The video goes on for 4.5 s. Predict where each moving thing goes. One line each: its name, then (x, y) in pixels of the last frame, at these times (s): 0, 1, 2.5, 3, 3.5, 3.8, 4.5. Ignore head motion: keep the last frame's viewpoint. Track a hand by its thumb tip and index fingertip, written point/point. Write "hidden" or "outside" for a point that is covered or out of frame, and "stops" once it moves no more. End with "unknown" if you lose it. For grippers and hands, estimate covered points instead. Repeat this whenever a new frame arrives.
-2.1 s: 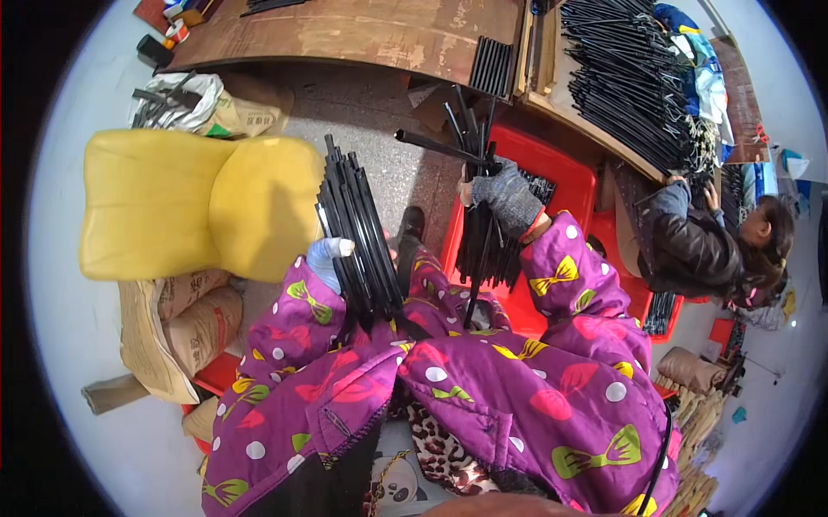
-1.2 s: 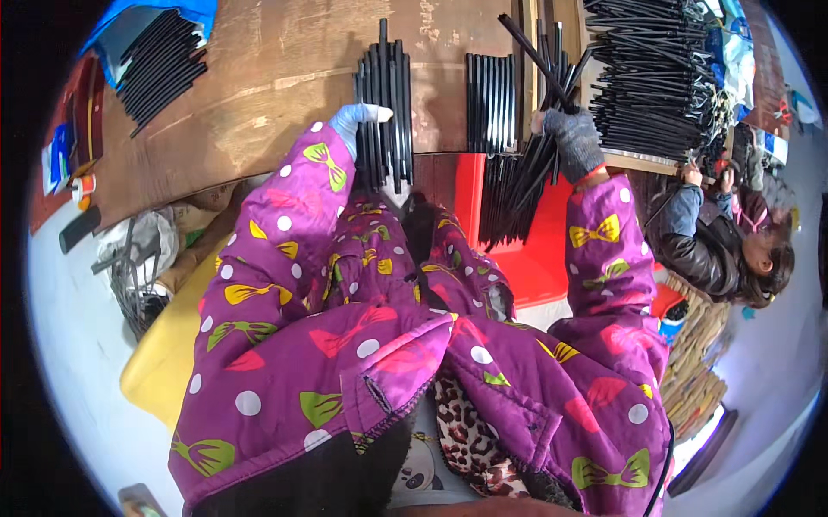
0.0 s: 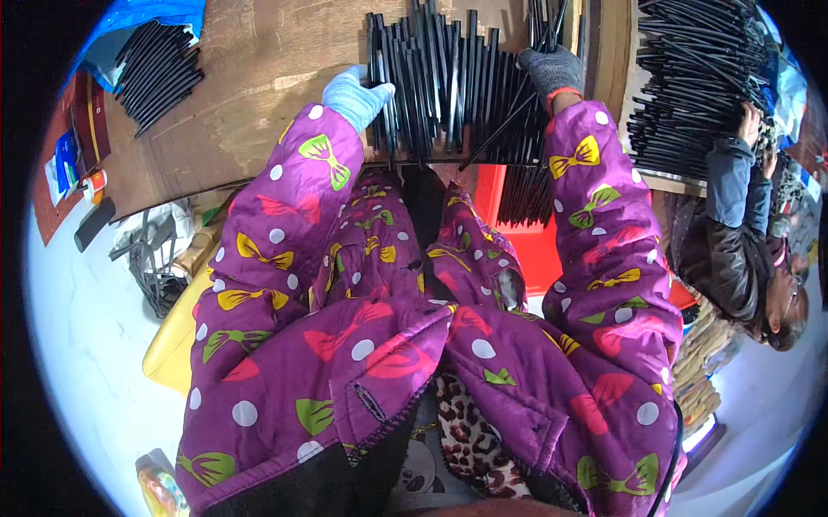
bundle of wide black tubes: (411, 88) (404, 82) (306, 77) (301, 80) (306, 77) (300, 86) (279, 117)
bundle of thin black tubes: (537, 71) (504, 65) hidden hidden hidden hidden hidden
left hand: (391, 87)/(373, 72) (370, 106)/(356, 90) (309, 101)/(309, 93) (312, 83)/(317, 79) (314, 78)/(323, 71) (307, 85)/(317, 78) (284, 111)/(293, 99)
right hand: (523, 56)/(540, 59) (515, 59)/(532, 58) (302, 110)/(318, 103) (314, 109)/(321, 84) (329, 100)/(339, 86) (325, 104)/(333, 96) (310, 145)/(320, 143)

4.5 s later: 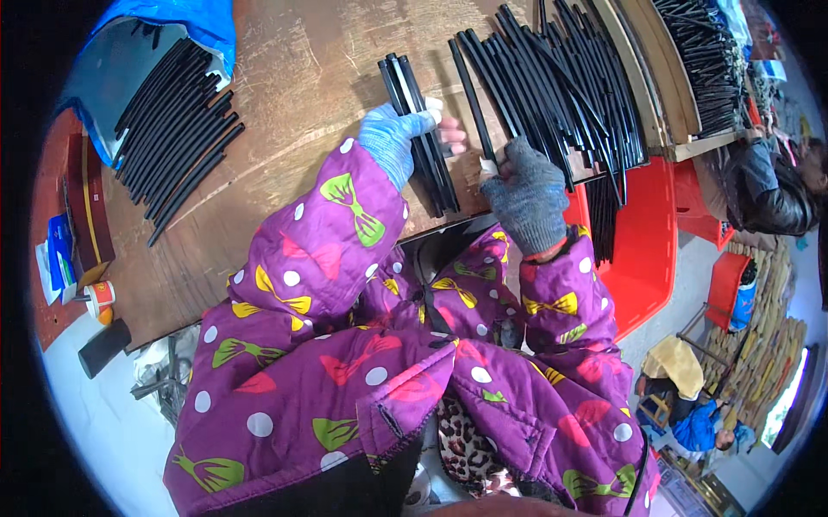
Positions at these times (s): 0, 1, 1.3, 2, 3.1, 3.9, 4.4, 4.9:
bundle of wide black tubes: (419, 134) (457, 119) (405, 120) (410, 130) (420, 136) (432, 135) (439, 100) (448, 91)
left hand: (439, 115)/(440, 105) (473, 150)/(479, 124) (427, 103)/(430, 94) (438, 116)/(441, 107) (435, 121)/(441, 115) (458, 134)/(473, 127) (468, 106)/(464, 95) (476, 96)/(471, 82)
right hand: (487, 172)/(505, 166) (542, 117)/(533, 114) (495, 118)/(512, 115) (440, 167)/(455, 155) (468, 161)/(486, 158) (477, 147)/(461, 128) (627, 80)/(632, 82) (601, 54)/(630, 55)

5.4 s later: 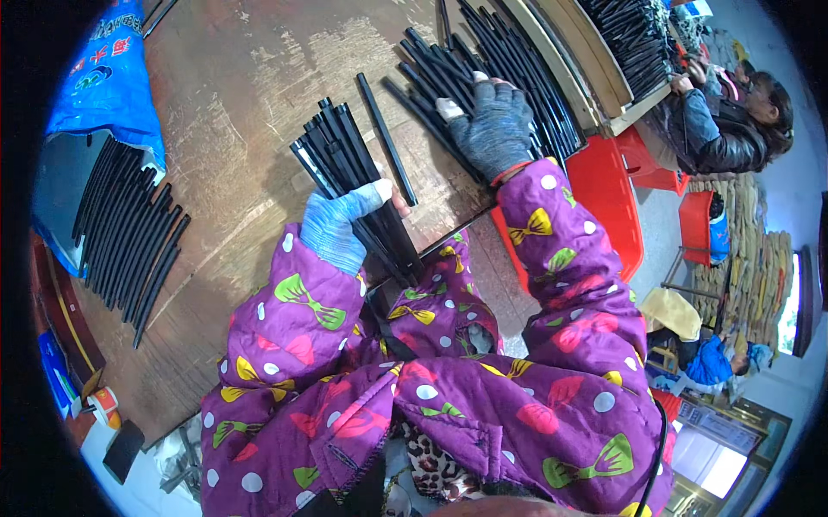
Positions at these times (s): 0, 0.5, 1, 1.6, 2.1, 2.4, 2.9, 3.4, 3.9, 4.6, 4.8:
bundle of wide black tubes: (356, 189) (358, 200) (355, 195) (358, 196) (353, 193) (350, 194) (343, 204) (319, 231) (306, 251) (310, 236) (309, 225)
bundle of thin black tubes: hidden hidden hidden hidden hidden (479, 29) (491, 11) (434, 137) (370, 188) (487, 130) (497, 143)
single black tube: hidden (399, 108) (418, 133) stops
left hand: (383, 191)/(378, 170) (385, 196)/(384, 180) (382, 190)/(381, 176) (383, 190)/(384, 182) (380, 191)/(377, 175) (379, 192)/(377, 177) (369, 204)/(367, 191) (330, 211)/(338, 198) (294, 202)/(307, 212) (294, 199)/(301, 203) (292, 192)/(300, 193)
right hand: (444, 106)/(486, 75) (392, 148)/(437, 95) (494, 95)/(505, 90) (496, 50)/(524, 45) (476, 36)/(488, 27) (469, 26)/(481, 25) outside (421, 128)/(399, 135) (386, 211)/(385, 189) (492, 139)/(485, 119) (481, 146)/(471, 140)

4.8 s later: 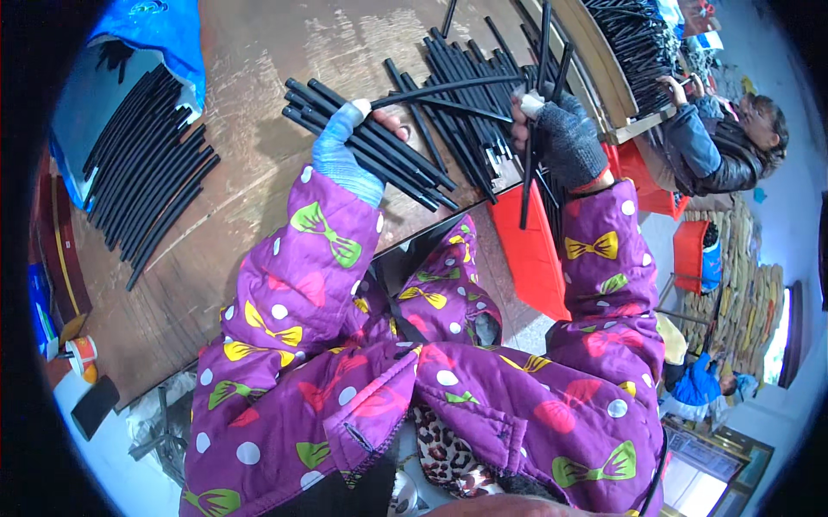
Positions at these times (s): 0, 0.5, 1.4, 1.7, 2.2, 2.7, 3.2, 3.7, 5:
bundle of wide black tubes: (369, 140) (392, 138) (418, 145) (423, 142) (424, 135) (413, 144) (416, 139) (409, 133) (410, 130)
bundle of thin black tubes: (541, 103) (521, 86) (630, 68) (594, 87) (559, 77) (559, 69) (570, 53) (530, 28) (559, 97)
left hand: (362, 106)/(367, 110) (407, 118)/(403, 108) (442, 126)/(436, 121) (447, 130)/(438, 124) (448, 125)/(440, 118) (436, 126)/(433, 126) (438, 123)/(434, 119) (430, 118)/(427, 116) (428, 112)/(427, 113)
right hand: (529, 102)/(519, 99) (522, 78)/(496, 67) (609, 61)/(608, 64) (576, 92)/(583, 91) (549, 87)/(561, 86) (553, 83)/(564, 85) (558, 58)/(567, 61) (521, 35)/(526, 35) (563, 114)/(567, 108)

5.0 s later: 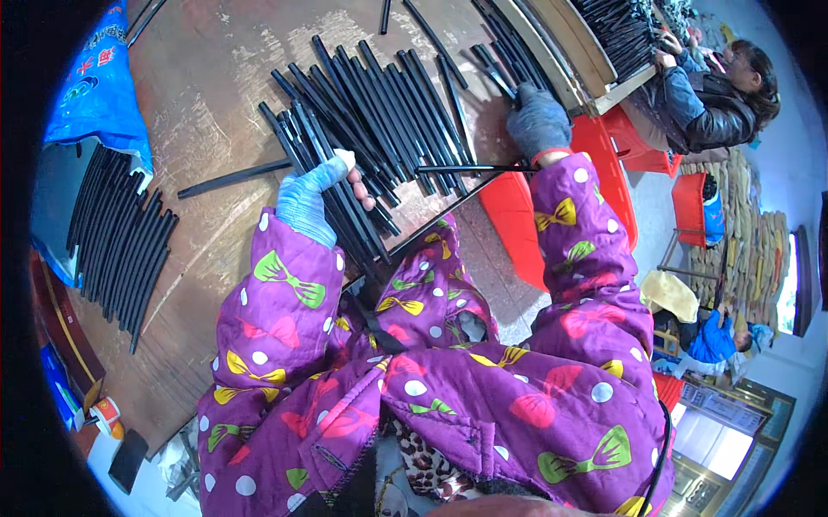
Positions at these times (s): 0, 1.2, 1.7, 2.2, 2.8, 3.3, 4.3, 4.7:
bundle of wide black tubes: (330, 185) (329, 183) (324, 197) (335, 204) (325, 232) (199, 323) (204, 347) (207, 342)
bundle of thin black tubes: (511, 88) (499, 63) (475, 72) (458, 197) (487, 146) (424, 175) (282, 291) (260, 344)
left hand: (343, 160)/(346, 159) (344, 156)/(345, 155) (337, 170)/(341, 168) (343, 176)/(351, 173) (339, 211)/(347, 199) (240, 337)/(229, 311) (237, 350)/(228, 346) (237, 349)/(223, 340)
right hand: (518, 108)/(522, 98) (504, 70)/(505, 59) (472, 89)/(483, 79) (454, 216)/(457, 201) (465, 152)/(469, 135) (427, 142)/(397, 134) (261, 282)/(259, 260) (272, 338)/(240, 337)

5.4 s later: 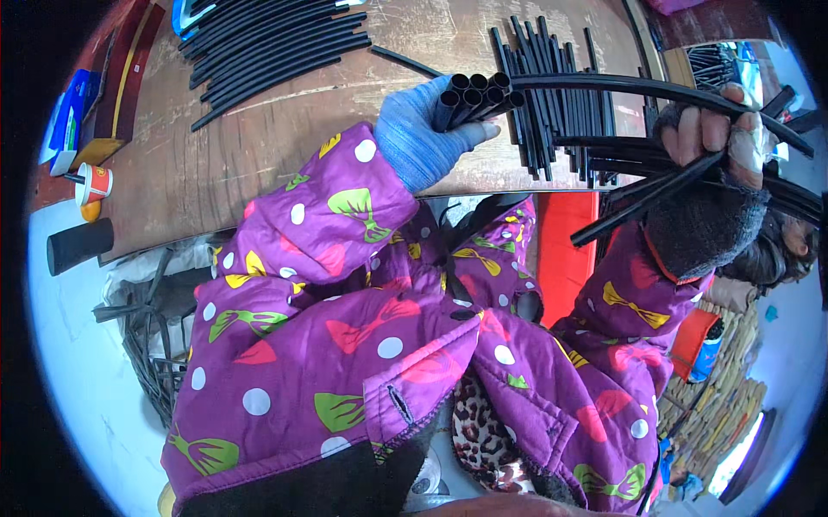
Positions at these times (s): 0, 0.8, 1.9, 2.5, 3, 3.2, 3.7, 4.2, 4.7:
bundle of wide black tubes: (471, 103) (485, 109) (485, 92) (477, 85) (484, 94) (484, 93) (482, 88) (484, 99) (486, 99)
bundle of thin black tubes: (692, 153) (659, 54) (729, 91) (642, 80) (659, 99) (664, 103) (708, 129) (675, 106) (662, 114)
left hand: (491, 131)/(483, 98) (497, 125)/(489, 98) (499, 118)/(494, 100) (501, 111)/(493, 85) (491, 122)/(487, 85) (482, 124)/(483, 86) (494, 120)/(489, 88) (491, 122)/(488, 91) (501, 121)/(495, 89)
right hand: (754, 132)/(721, 80) (603, 74)/(610, 27) (732, 46)/(733, 31) (567, 75)/(561, 54) (695, 50)/(649, 26) (705, 46)/(649, 15) (768, 128)/(717, 68) (714, 46)/(657, 46) (661, 53)/(642, 56)

